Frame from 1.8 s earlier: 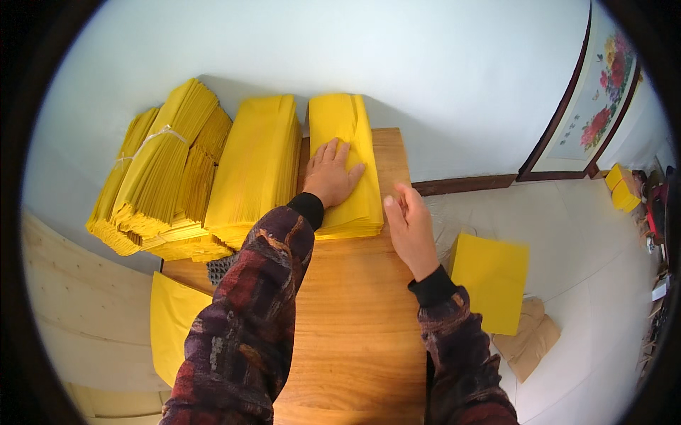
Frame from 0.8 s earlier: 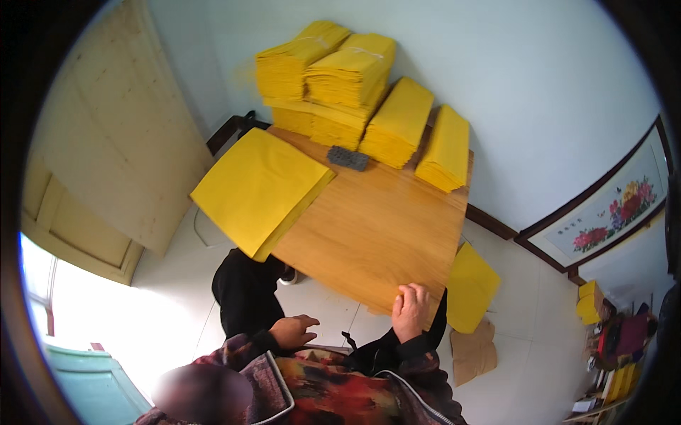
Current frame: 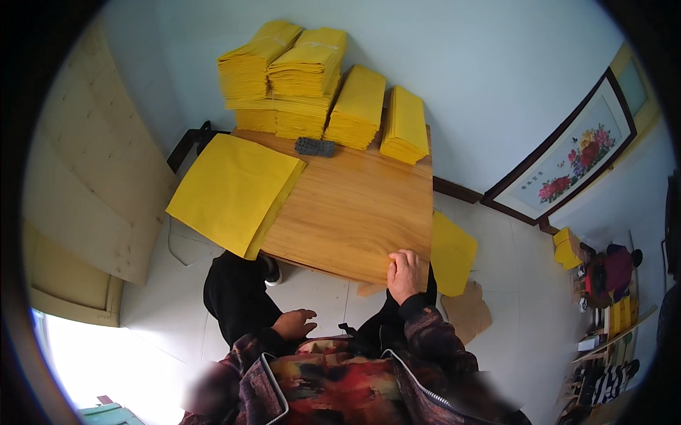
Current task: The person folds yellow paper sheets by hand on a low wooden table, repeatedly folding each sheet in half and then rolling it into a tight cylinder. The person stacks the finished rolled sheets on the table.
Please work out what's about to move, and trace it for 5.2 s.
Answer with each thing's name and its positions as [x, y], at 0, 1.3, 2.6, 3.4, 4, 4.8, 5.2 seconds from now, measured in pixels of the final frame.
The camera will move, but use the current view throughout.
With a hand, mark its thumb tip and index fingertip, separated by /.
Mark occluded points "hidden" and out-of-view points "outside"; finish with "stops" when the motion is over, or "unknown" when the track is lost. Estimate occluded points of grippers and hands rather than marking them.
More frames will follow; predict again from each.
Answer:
left hand: [315, 325]/[314, 316] [298, 335]/[293, 333] [323, 335]/[318, 335] [267, 320]/[269, 306] [279, 306]/[277, 297] [303, 315]/[299, 307] [308, 307]/[306, 302]
right hand: [392, 265]/[393, 256] [328, 303]/[325, 297] [337, 340]/[343, 342] [347, 358]/[348, 361] [344, 342]/[343, 340] [354, 321]/[349, 321] [344, 264]/[339, 256]

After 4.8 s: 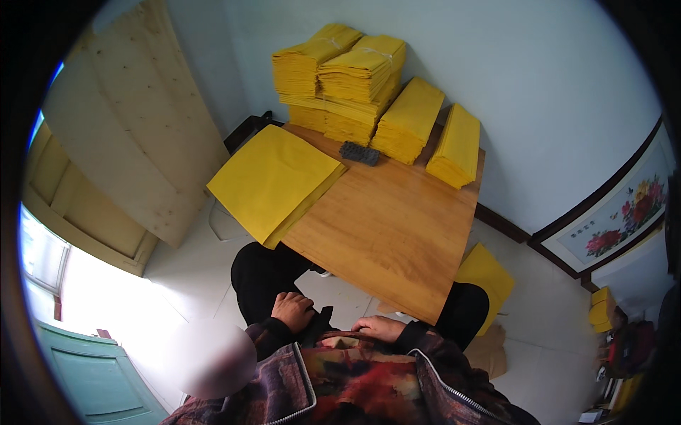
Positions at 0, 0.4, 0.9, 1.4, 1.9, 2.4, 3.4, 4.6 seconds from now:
left hand: [311, 314]/[310, 305] [318, 307]/[317, 303] [315, 311]/[315, 306] [317, 311]/[317, 305] [305, 288]/[309, 283] [290, 278]/[295, 275] [245, 210]/[261, 214] [254, 221]/[261, 215]
right hand: [357, 334]/[353, 333] [360, 275]/[358, 266] [363, 181]/[368, 162] [365, 174]/[371, 161] [268, 242]/[266, 222] [265, 235]/[267, 221] [286, 232]/[275, 220] [282, 220]/[279, 214]

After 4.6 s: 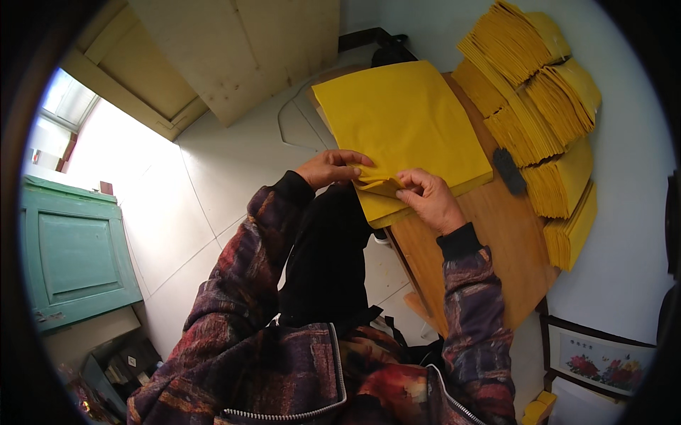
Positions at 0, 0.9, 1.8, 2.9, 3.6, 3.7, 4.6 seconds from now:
left hand: [361, 172]/[371, 167] [365, 160]/[369, 165] [364, 161]/[369, 164] [366, 160]/[368, 166] [354, 158]/[356, 166] [353, 158]/[356, 166] [367, 158]/[369, 166]
right hand: [399, 193]/[398, 183] [396, 198]/[402, 194] [397, 194]/[405, 193] [396, 198]/[401, 197] [500, 203]/[515, 191] [501, 193]/[516, 181] [403, 207]/[402, 200]

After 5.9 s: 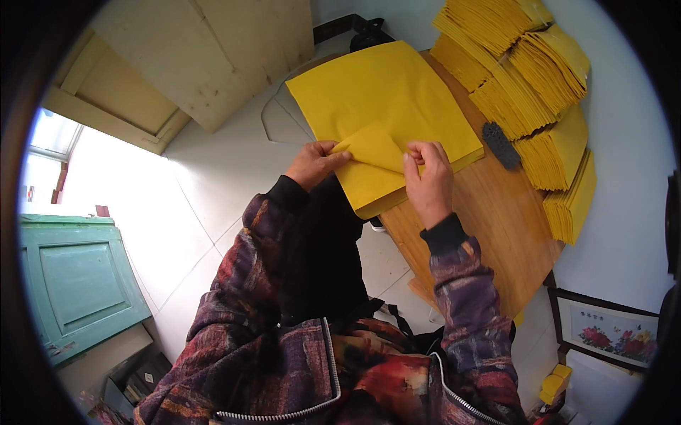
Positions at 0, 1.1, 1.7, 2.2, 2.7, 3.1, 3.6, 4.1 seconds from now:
right hand: [402, 162]/[406, 159] [389, 189]/[394, 186] [389, 181]/[394, 183] [397, 152]/[403, 156] [470, 150]/[478, 139] [495, 148]/[497, 145] [400, 198]/[396, 183] [394, 185]/[394, 183]

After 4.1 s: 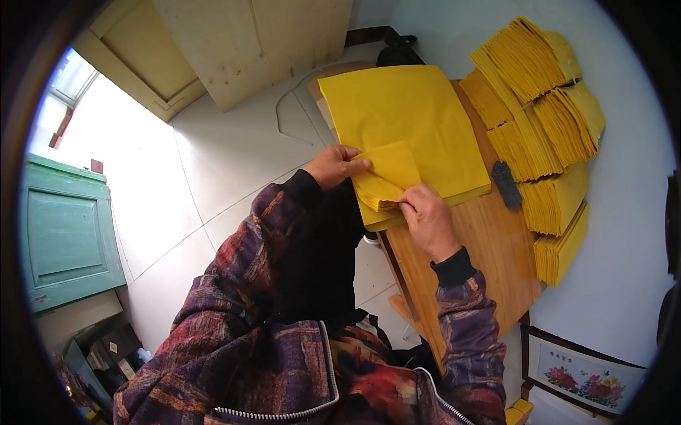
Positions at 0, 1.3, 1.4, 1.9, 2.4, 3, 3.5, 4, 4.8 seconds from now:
right hand: [404, 204]/[404, 201] [401, 211]/[400, 197] [399, 210]/[397, 199] [404, 202]/[407, 196] [404, 202]/[411, 198] [405, 203]/[411, 200] [405, 203]/[411, 192] [403, 204]/[401, 197] [407, 198]/[413, 181]

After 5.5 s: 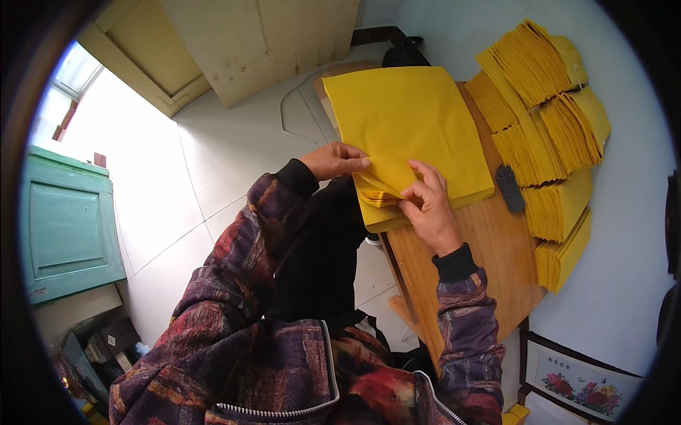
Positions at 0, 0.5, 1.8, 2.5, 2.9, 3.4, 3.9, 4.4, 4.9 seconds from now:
left hand: [368, 165]/[373, 168] [370, 163]/[372, 169] [363, 159]/[363, 169] [373, 157]/[372, 170] [374, 159]/[372, 170] [369, 164]/[371, 169] [372, 160]/[371, 170] [372, 160]/[372, 169] [356, 183]/[376, 168]
right hand: [403, 202]/[407, 200] [407, 202]/[413, 185] [497, 193]/[505, 188] [446, 213]/[448, 205] [404, 211]/[404, 205] [406, 206]/[411, 204] [410, 204]/[417, 185] [406, 206]/[407, 203] [405, 206]/[410, 201]

